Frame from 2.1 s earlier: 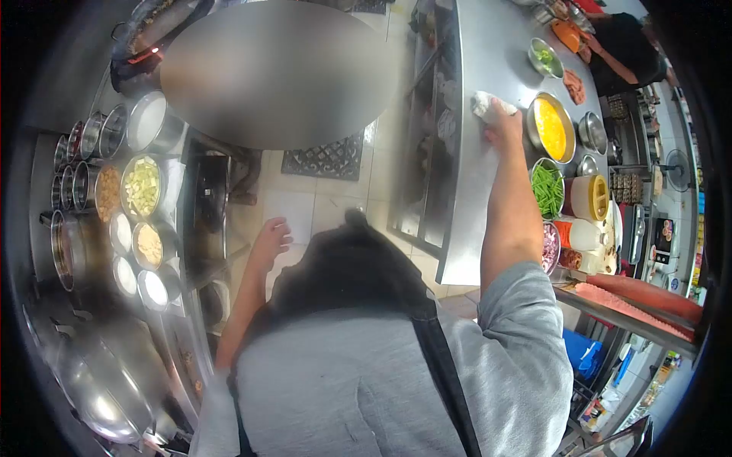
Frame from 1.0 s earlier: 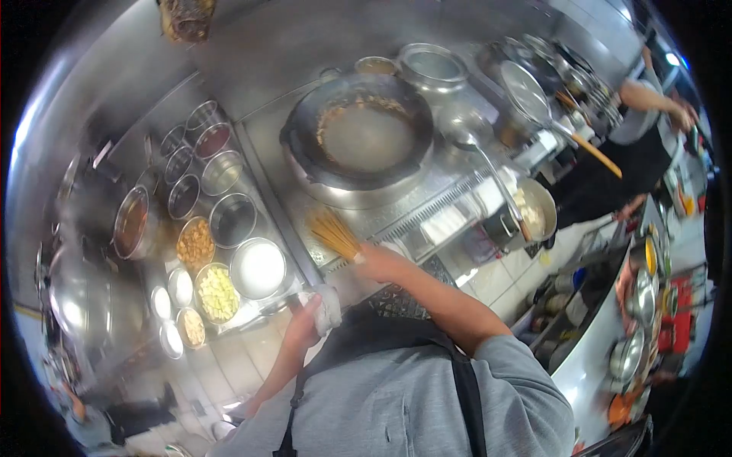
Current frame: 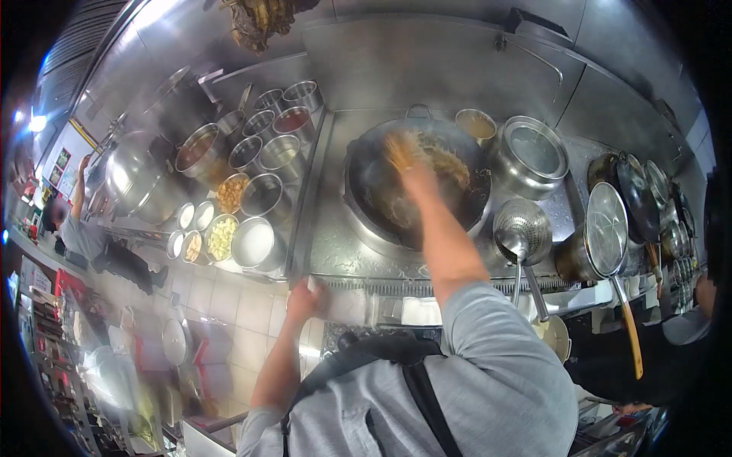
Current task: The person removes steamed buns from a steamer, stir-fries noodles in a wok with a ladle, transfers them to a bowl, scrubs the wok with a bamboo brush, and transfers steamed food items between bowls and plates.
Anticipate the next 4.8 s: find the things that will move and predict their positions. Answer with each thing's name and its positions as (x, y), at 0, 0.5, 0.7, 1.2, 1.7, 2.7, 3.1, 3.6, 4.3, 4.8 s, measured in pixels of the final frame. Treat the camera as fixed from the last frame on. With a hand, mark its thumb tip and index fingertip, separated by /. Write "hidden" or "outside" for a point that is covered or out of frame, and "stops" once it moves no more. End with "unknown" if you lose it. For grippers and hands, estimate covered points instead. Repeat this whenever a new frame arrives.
white cloth: (313, 288) (407, 259) (416, 254) (368, 276) (308, 292) (308, 304) stops
bamboo wok brush: (403, 157) (445, 216) (452, 161) (415, 155) (389, 163) (313, 312) stops
steel bowl of steamed rolls: hidden hidden hidden hidden hidden hidden hidden (325, 442) (330, 428) (310, 407)
left hand: (321, 283)/(312, 285) (401, 240)/(413, 242) (412, 239)/(416, 238) (366, 259)/(363, 263) (324, 290)/(310, 288) (343, 402)/(340, 405) (356, 423)/(363, 425) (341, 433)/(350, 427) (348, 426)/(348, 423) (331, 416)/(330, 413)
right hand: (399, 174)/(403, 178) (476, 229)/(478, 228) (471, 174)/(473, 174) (430, 178)/(434, 172) (392, 179)/(396, 182) (346, 279)/(351, 264) (316, 302)/(308, 285) (353, 378)/(352, 374) (349, 381)/(349, 377) (293, 395)/(286, 388)

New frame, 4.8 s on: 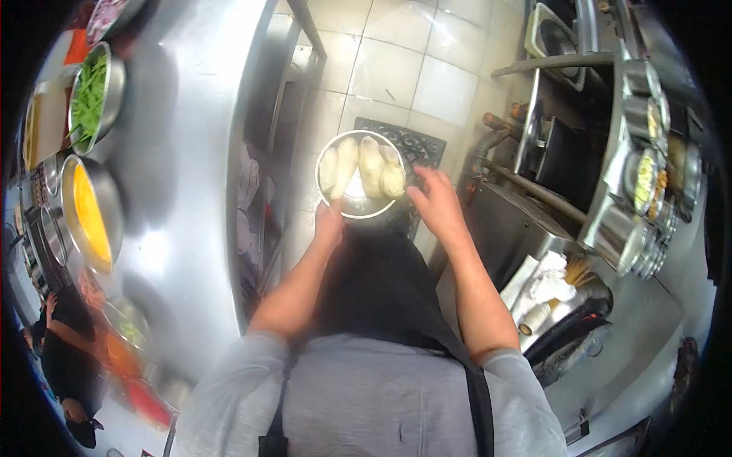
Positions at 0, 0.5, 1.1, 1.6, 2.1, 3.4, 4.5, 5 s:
steel bowl of steamed rolls: (360, 174) (354, 165) (336, 175) (311, 229) (211, 316) (266, 434) (244, 435) (235, 435)
pale steamed roll: (392, 179) (403, 167) (467, 166) (407, 160) (223, 382) (127, 428) (127, 410) (127, 410)
pale steamed roll: (328, 169) (328, 169) (328, 169) (328, 169) (328, 169) (328, 169) (270, 360) (221, 380)
left hand: (340, 202)/(341, 192) (330, 199)/(330, 181) (324, 216)/(328, 204) (312, 276)/(314, 250) (250, 336)/(245, 312) (299, 429)/(296, 420) (272, 430)/(267, 418) (268, 432)/(262, 418)
right hand: (412, 191)/(420, 170) (397, 193)/(422, 140) (508, 160)/(443, 146) (475, 238)/(356, 100) (216, 412)/(191, 354) (131, 427)/(119, 420) (256, 440)/(251, 452) (211, 446)/(200, 449)

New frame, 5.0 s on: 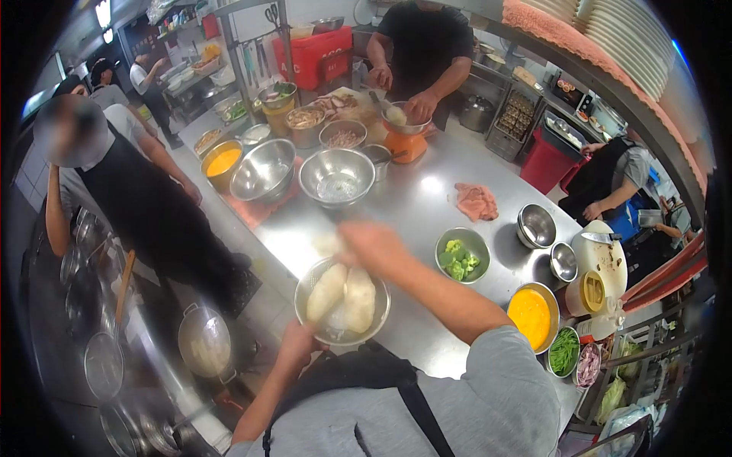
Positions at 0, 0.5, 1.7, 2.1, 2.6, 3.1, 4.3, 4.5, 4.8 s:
steel bowl of steamed rolls: (342, 300) (324, 291) (388, 325) (393, 353) (392, 370) (398, 373) (359, 368) (377, 367) (384, 368)
pale steamed roll: (329, 243) (401, 108) hidden hidden hidden hidden hidden hidden hidden
left hand: (318, 327)/(321, 316) (308, 320)/(309, 311) (349, 349)/(356, 339) (361, 380)/(368, 369) (371, 405)/(369, 395) (381, 409)/(377, 395) (343, 400)/(340, 390) (358, 398)/(355, 389) (364, 395)/(357, 387)
right hand: (344, 253)/(349, 233) (405, 110)/(417, 100) (552, 372)/(562, 350) unknown

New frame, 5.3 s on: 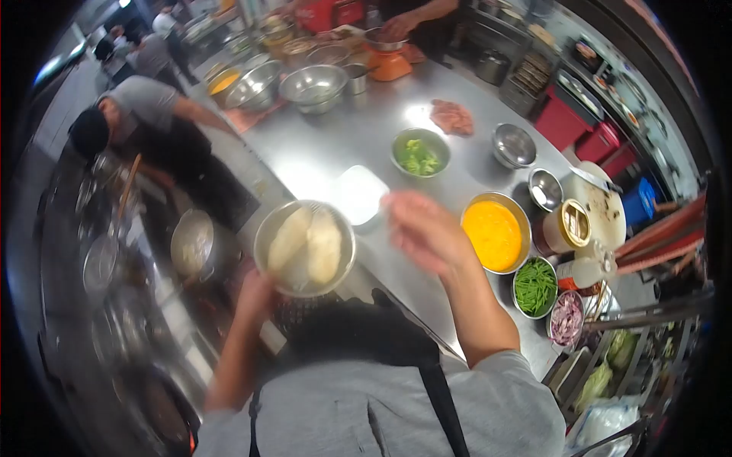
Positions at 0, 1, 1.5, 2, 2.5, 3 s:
steel bowl of steamed rolls: (304, 248) (356, 250) (308, 277) (284, 317) (241, 350) (233, 398)
left hand: (277, 271)/(284, 269) (323, 278)/(327, 265) (282, 310)/(286, 297) (267, 346)/(273, 336) (242, 383)/(242, 373) (250, 424)/(249, 414)
right hand: (395, 213)/(385, 206) (504, 391)/(512, 356) outside (300, 456)/(296, 444) (211, 398)/(201, 393) (193, 296)/(183, 287)

